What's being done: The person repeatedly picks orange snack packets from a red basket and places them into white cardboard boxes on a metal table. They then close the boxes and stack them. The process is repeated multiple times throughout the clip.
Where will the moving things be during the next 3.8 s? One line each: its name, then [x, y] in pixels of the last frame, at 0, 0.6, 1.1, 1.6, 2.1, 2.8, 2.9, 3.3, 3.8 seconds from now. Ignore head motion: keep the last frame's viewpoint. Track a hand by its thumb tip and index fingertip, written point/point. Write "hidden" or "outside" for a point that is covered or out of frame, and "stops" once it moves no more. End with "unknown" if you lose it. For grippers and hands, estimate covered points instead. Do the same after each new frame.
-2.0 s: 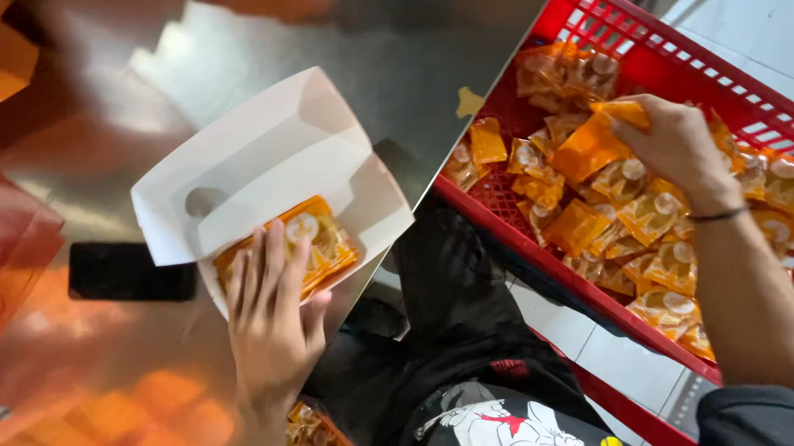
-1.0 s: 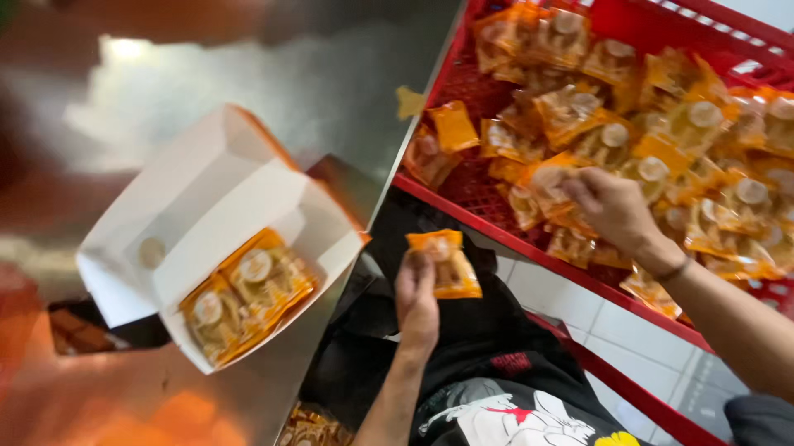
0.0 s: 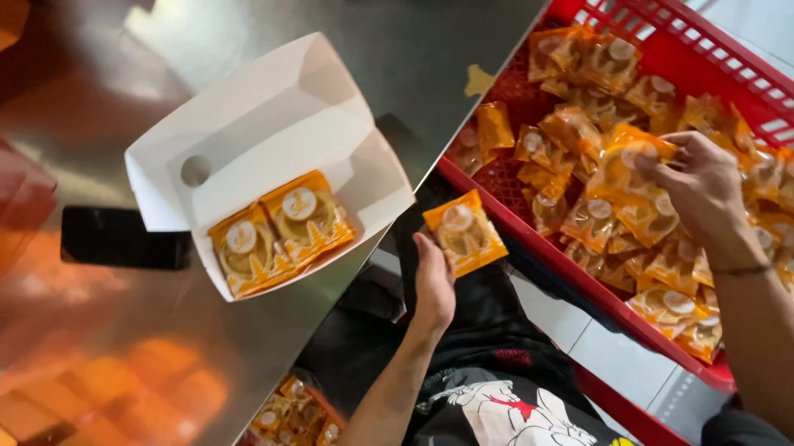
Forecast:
white and orange cardboard box: [269, 170] [269, 170] [257, 199] [266, 205] [262, 204] [280, 265] [290, 261] [274, 305] outside
stack of orange snack packets: [465, 233] [407, 206] [329, 209] [351, 206] [345, 205] hidden hidden hidden hidden
left hand: [419, 243]/[445, 224] [350, 292]/[308, 220] [285, 277]/[232, 237] [297, 288]/[242, 249] [96, 348]/[195, 307] [250, 325]/[225, 288] [282, 331]/[197, 292] [280, 369]/[194, 324] outside
right hand: [635, 167]/[653, 155] [390, 219]/[394, 172] [314, 216]/[289, 179] [337, 273]/[302, 221] [361, 121]/[361, 140] [364, 276]/[302, 246] [373, 269]/[301, 220] [339, 313]/[247, 269] outside

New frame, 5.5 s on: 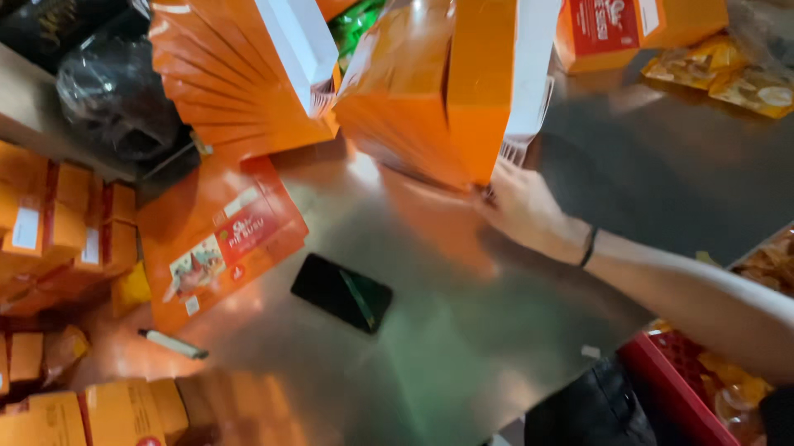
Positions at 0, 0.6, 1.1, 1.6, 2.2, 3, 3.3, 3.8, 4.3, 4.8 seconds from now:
white and orange cardboard box: [478, 81] [572, 118] [483, 320] [482, 313] stops
stack of orange snack packets: hidden hidden hidden [784, 335] outside [769, 349] outside [723, 385] [546, 403] [515, 418]
left hand: [356, 433]/[340, 409] [495, 250]/[444, 213] [328, 417]/[307, 359] outside [767, 345]/outside [767, 358]/[748, 333] [793, 354]/[787, 356] [684, 386]/[677, 355] [516, 412]/[497, 360] [481, 434]/[448, 372]
right hand: [470, 198]/[484, 194] [505, 220]/[503, 232] [595, 400]/[577, 392] outside outside outside outside outside [732, 356]/[712, 342] outside/[508, 387]

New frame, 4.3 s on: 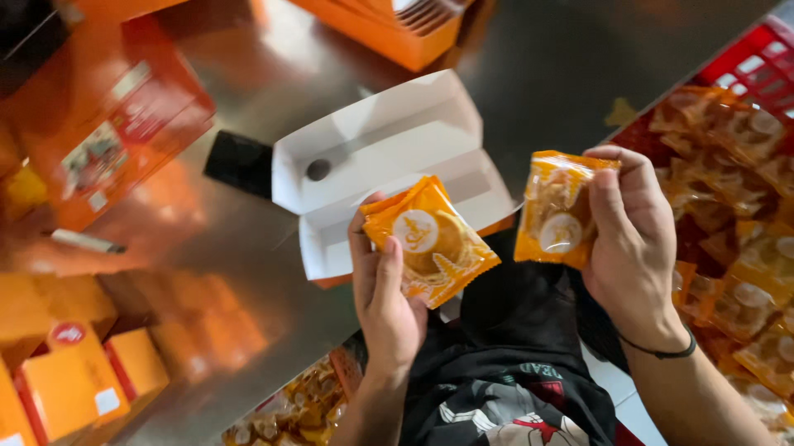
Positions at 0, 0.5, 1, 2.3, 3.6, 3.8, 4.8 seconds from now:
white and orange cardboard box: [387, 176] [387, 176] [394, 183] [345, 190] [345, 190] [345, 190] [375, 176]
stack of orange snack packets: [428, 242] [391, 251] [411, 230] [342, 260] [342, 260] [342, 260] [332, 252]
stack of orange snack packets: hidden hidden hidden [668, 261] [606, 263] [588, 253] [391, 234]
left hand: [392, 246]/[383, 206] [354, 266]/[328, 218] [331, 298]/[312, 264] [679, 292]/[713, 259] [571, 251]/[596, 253] [555, 250]/[578, 245] [379, 264]/[344, 218]
right hand: [599, 179]/[586, 171] [391, 289]/[389, 228] [400, 233]/[403, 207] [735, 426]/[726, 385] [763, 337]/[790, 319] [788, 318]/outside [401, 249]/[436, 227]

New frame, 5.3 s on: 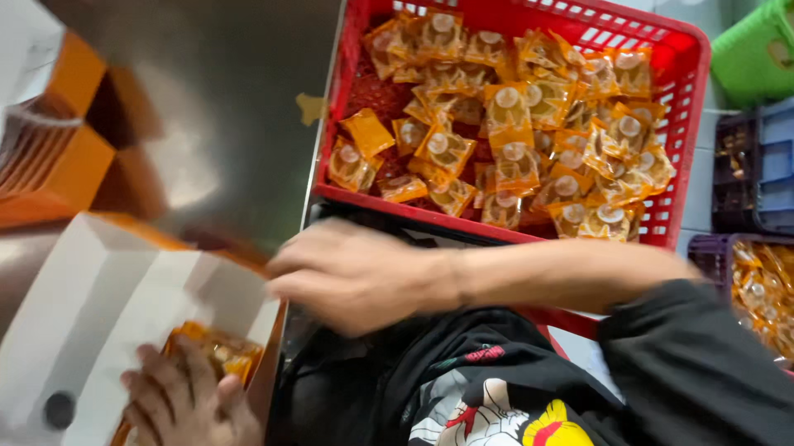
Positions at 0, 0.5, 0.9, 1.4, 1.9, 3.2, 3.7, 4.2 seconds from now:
white and orange cardboard box: [136, 341] [117, 350] [117, 350] [117, 350] [117, 350] [140, 302] [120, 388] [243, 309]
stack of orange snack packets: [155, 421] [150, 430] [146, 438] outside outside outside outside hidden
stack of orange snack packets: [217, 357] [174, 369] [174, 369] [174, 369] [174, 369] [174, 369] [174, 369] hidden
stack of orange snack packets: hidden [607, 134] [466, 194] [368, 243] [367, 253] [180, 308] hidden hidden
left hand: [235, 380]/[175, 347] [366, 296]/[357, 275] [452, 199]/[456, 177] [363, 251]/[383, 210] [369, 264]/[348, 241] [180, 402]/[95, 415] outside outside
right hand: [295, 305]/[281, 300] [603, 154]/[602, 124] [497, 237]/[484, 172] [563, 172]/[586, 167] [520, 89]/[516, 64] [249, 353]/[178, 342] unknown

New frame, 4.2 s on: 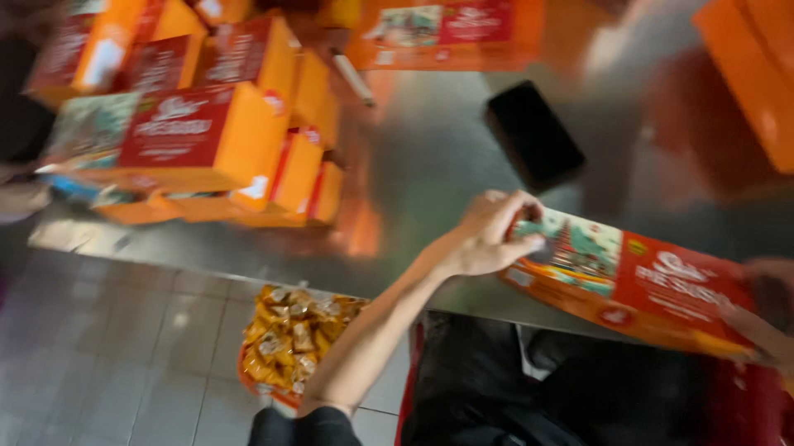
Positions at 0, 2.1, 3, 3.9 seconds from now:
white and orange cardboard box: hidden outside [610, 231] [610, 231]
left hand: [541, 248]/[541, 226] [535, 239]/[527, 193] unknown
right hand: [719, 320]/[741, 276] outside outside outside

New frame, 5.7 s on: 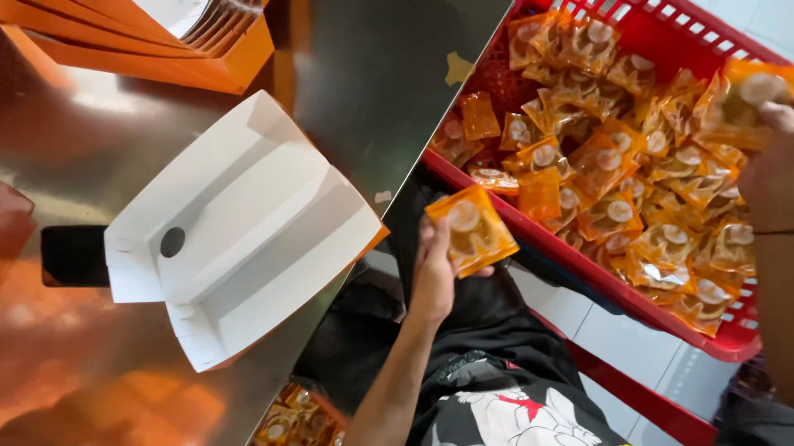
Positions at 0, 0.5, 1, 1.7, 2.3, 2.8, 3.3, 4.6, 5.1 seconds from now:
white and orange cardboard box: [242, 233] [242, 233] [290, 186] [262, 222] [236, 227] [226, 222] [217, 219] stops
stack of orange snack packets: [471, 230] [401, 211] [276, 284] [287, 257] [327, 215] [314, 207] stops
stack of orange snack packets: hidden hidden hidden hidden hidden [767, 184] [759, 172] [447, 237] [480, 227]
orange snack packet: hidden hidden hidden hidden hidden hidden hidden [666, 182] [563, 168]
left hand: [446, 229]/[455, 216] [361, 282]/[326, 214] [241, 344]/[209, 317] [224, 374]/[178, 354] [348, 268]/[312, 270] unknown
right hand: [754, 113]/[755, 97] [414, 250]/[411, 201] [266, 299]/[296, 271] [276, 278]/[301, 241] [340, 226]/[341, 191] [724, 160]/[781, 185] [744, 178]/[779, 175] [722, 169]/[691, 169] [582, 185]/[585, 156]

